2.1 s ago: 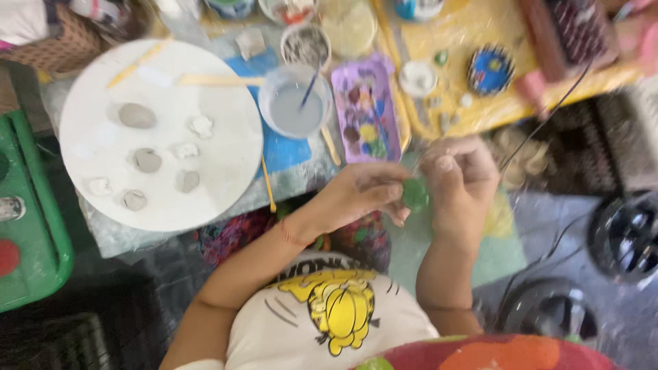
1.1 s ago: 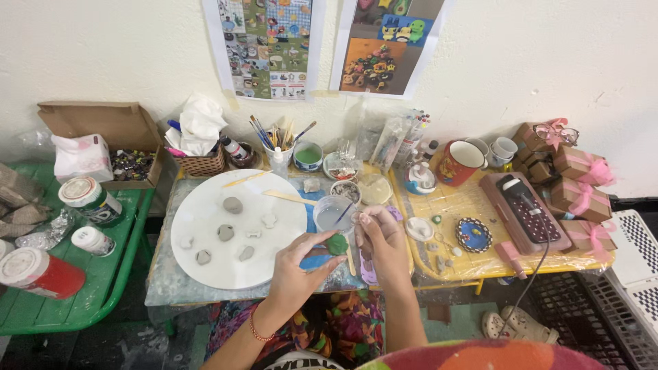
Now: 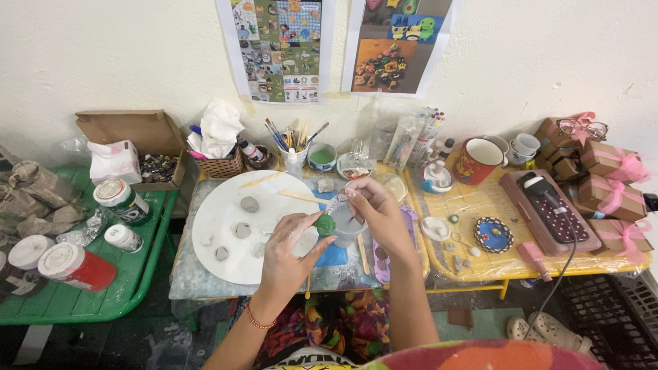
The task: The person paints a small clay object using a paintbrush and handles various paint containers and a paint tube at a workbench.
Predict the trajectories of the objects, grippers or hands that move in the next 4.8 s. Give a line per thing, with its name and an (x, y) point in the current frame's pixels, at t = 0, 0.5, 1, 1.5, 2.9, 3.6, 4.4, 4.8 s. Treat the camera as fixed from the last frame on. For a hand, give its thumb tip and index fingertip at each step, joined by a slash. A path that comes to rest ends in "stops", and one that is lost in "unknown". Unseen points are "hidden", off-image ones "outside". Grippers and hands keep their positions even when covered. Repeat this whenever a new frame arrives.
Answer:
green clay keychain: (325, 224) (332, 213) (344, 200) (363, 193) (266, 265) (260, 267) (262, 276) (262, 276)
left hand: (330, 241)/(320, 213) (336, 230)/(325, 201) (348, 215)/(341, 186) (366, 211)/(358, 180) (271, 275)/(260, 254) (265, 284)/(252, 257) (150, 295)/(140, 289) (141, 302)/(134, 301)
right hand: (351, 193)/(347, 193) (359, 183)/(355, 182) (371, 164)/(368, 163) (391, 155)/(389, 158) (377, 270)/(376, 271) (276, 286)/(278, 281) (144, 281)/(151, 279) (134, 280)/(149, 282)

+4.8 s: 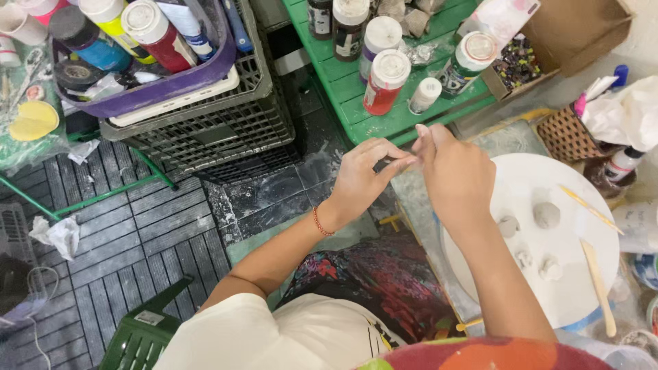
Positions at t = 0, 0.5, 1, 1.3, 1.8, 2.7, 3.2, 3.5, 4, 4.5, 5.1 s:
clear plastic water cup with brush: (612, 360) (612, 360) (612, 360) (612, 360) (612, 360) outside outside outside stops
left hand: (408, 164)/(403, 157) (456, 175)/(444, 180) (521, 248)/(531, 240) (558, 283)/(586, 279) (593, 311)/(643, 286) (615, 295)/(629, 257) (621, 293)/(638, 256) (608, 293)/(646, 264) (567, 297)/(629, 280) (463, 192)/(483, 154) (243, 84)/(234, 43)
right hand: (420, 134)/(424, 147) (504, 194)/(490, 174) (559, 268)/(554, 257) (585, 306)/(588, 281) (583, 328)/(618, 351) (588, 293)/outside (601, 305)/outside outside (598, 313)/(638, 303) (472, 198)/(489, 155) (297, 116)/(270, 73)

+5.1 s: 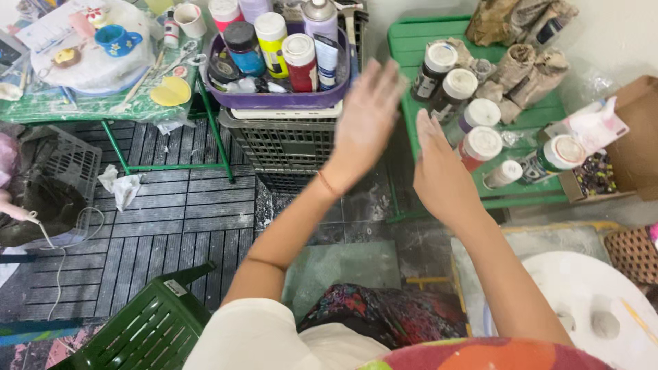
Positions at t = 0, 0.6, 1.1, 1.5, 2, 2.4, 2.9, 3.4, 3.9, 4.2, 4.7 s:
blue acrylic paint tube: (326, 62) (328, 75) (495, 212) outside outside outside outside outside outside outside outside
left hand: (386, 114)/(401, 82) (339, 62)/(336, 59) (507, 217)/(526, 200) outside outside outside outside outside outside outside outside
right hand: (425, 158)/(424, 116) (396, 153)/(400, 109) (457, 198)/(482, 179) outside outside outside outside outside outside outside outside

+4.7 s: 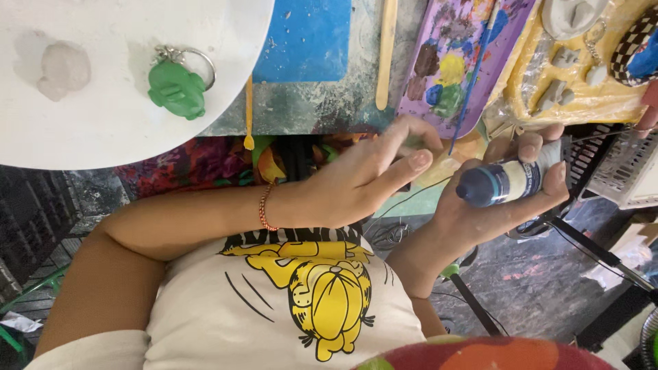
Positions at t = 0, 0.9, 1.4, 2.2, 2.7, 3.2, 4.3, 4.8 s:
blue acrylic paint tube: (514, 178) (536, 127) (531, 139) (506, 164) (427, 261) hidden hidden hidden
black paint tube cap: (398, 169) (387, 126) (400, 135) (386, 159) (101, 319) hidden outside outside
left hand: (426, 159)/(432, 149) (401, 128)/(413, 100) (404, 170)/(402, 100) (395, 193)/(404, 135) (159, 361)/(94, 266) unknown
right hand: (564, 167)/(552, 132) (533, 115)/(587, 100) (592, 137)/(581, 96) (541, 157)/(524, 127) (533, 194)/(553, 127) unknown

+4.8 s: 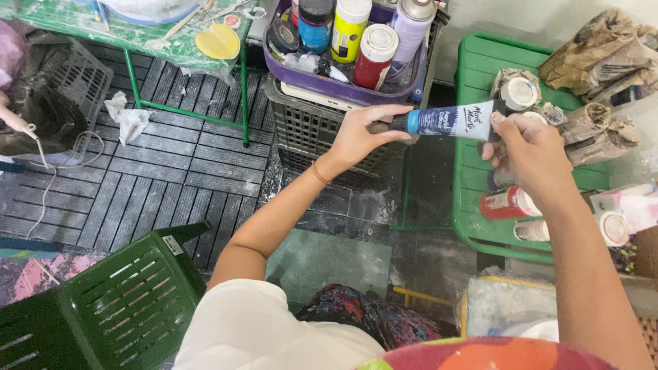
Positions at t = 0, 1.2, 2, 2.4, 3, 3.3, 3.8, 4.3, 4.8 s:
blue acrylic paint tube: (458, 120) (392, 81) (391, 98) stops
neon yellow paint jar: (349, 31) (349, 31) (358, 75) (342, 64) outside hidden outside outside outside
white paint jar lid: (354, 5) (354, 5) hidden hidden outside hidden hidden outside outside
left hand: (403, 137)/(409, 110) (388, 77)/(377, 50) (374, 34)/(376, 30) (359, 20)/(359, 16) (647, 271)/outside outside unknown
right hand: (497, 119)/(490, 139) (412, 72)/(411, 46) (408, 91)/(400, 73) (398, 102)/(404, 67) (559, 230)/(607, 179) outside outside outside outside

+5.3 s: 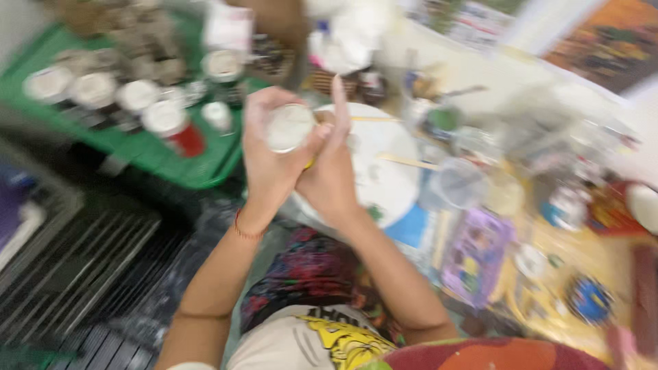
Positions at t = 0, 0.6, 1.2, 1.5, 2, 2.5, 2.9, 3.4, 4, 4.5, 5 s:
neon yellow paint jar: (302, 149) (226, 149) (231, 134) (276, 203) (382, 229) (386, 231) (395, 219) (399, 218) (391, 223) (388, 215) (397, 217)
white paint jar lid: (289, 127) (211, 148) (213, 135) (255, 187) (352, 184) (367, 196) (364, 195) (382, 196) (397, 206) (394, 206) (399, 214)
left hand: (323, 134)/(293, 99) (241, 146)/(212, 122) (247, 137)/(217, 105) (270, 219)/(287, 170) (342, 174)/(368, 173) (353, 177)/(381, 181) (345, 175)/(374, 178) (388, 208)/(384, 167) (401, 225)/(411, 191) (398, 231)/(402, 179) (395, 236)/(401, 187)
right hand: (282, 158)/(344, 82) (219, 169)/(250, 111) (229, 153)/(255, 110) (254, 235)/(292, 145) (355, 222)/(423, 214) (361, 224)/(423, 220) (363, 211)/(429, 211) (368, 207)/(422, 209) (371, 213)/(408, 208) (356, 225)/(411, 207) (409, 236)/(422, 208)

